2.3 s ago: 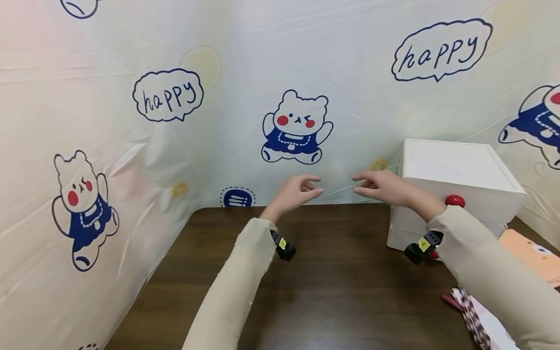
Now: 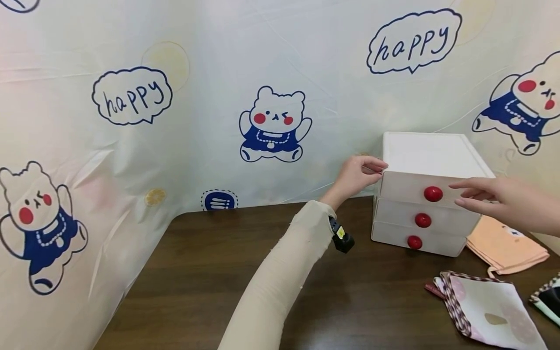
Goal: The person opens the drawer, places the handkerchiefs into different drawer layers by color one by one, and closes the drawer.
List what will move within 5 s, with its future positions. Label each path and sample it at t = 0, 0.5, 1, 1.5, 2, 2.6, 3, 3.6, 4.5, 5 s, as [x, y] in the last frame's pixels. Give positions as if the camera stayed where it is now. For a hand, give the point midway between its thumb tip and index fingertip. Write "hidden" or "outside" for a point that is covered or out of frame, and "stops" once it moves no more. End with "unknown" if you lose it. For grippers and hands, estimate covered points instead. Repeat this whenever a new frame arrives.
white drawer with red knob: [434, 192] [434, 192] [434, 192] [423, 187] [424, 187] [428, 194] [427, 197] [432, 202] [431, 209] [438, 218]
right hand: [445, 196] [442, 204] [431, 201] [428, 200] [427, 200] [429, 209] [431, 218] [438, 229] [442, 242] [446, 253]

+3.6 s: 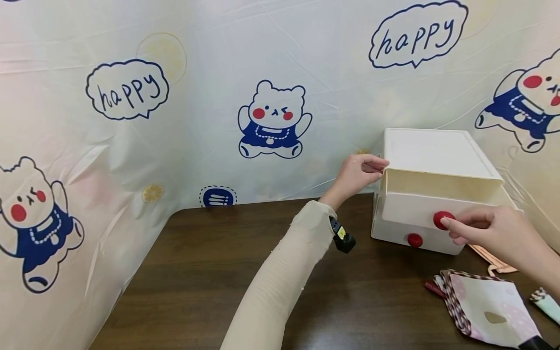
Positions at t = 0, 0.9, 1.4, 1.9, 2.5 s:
white drawer with red knob: [444, 207] [448, 213] [451, 219] stops
right hand: [440, 228] [444, 241] [448, 253] [447, 259] [448, 263]

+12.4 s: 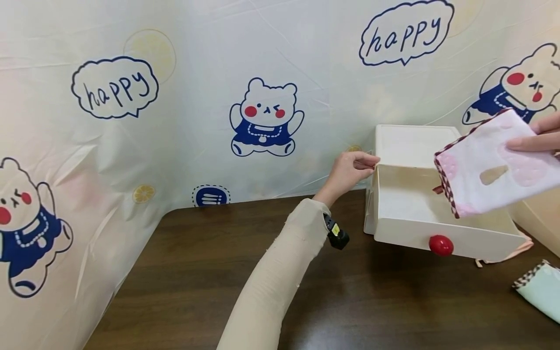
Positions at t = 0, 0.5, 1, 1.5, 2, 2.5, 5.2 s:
white and pink handkerchief with checkered trim: hidden hidden [447, 170] [436, 179] [429, 193] [431, 199] [427, 203]

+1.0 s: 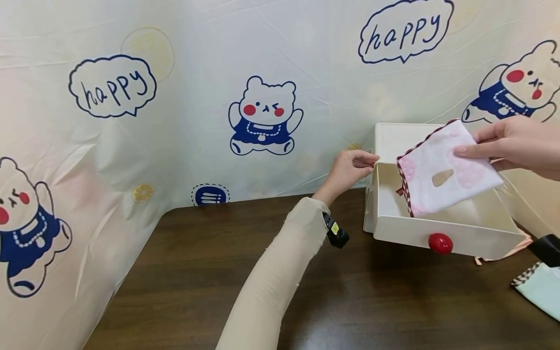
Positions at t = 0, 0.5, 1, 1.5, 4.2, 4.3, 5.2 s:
white and pink handkerchief with checkered trim: [446, 168] [435, 177] [428, 192] [430, 198] [425, 201] stops
right hand: [448, 152] [435, 164] [433, 181] [445, 194] unknown

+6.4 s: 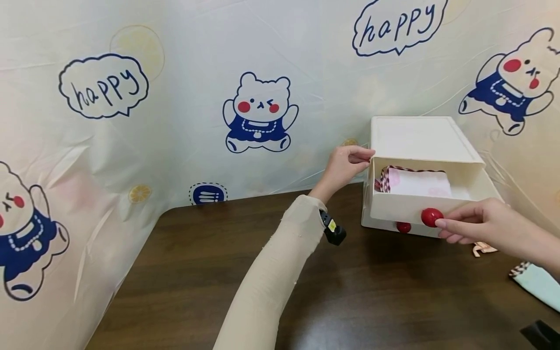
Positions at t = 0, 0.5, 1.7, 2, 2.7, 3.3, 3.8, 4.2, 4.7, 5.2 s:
white drawer with red knob: [432, 199] [427, 192] [422, 179] stops
right hand: [432, 225] [427, 210] [419, 191] [418, 187] [418, 184] [422, 194] [421, 206] [414, 208] [408, 208] [409, 207]

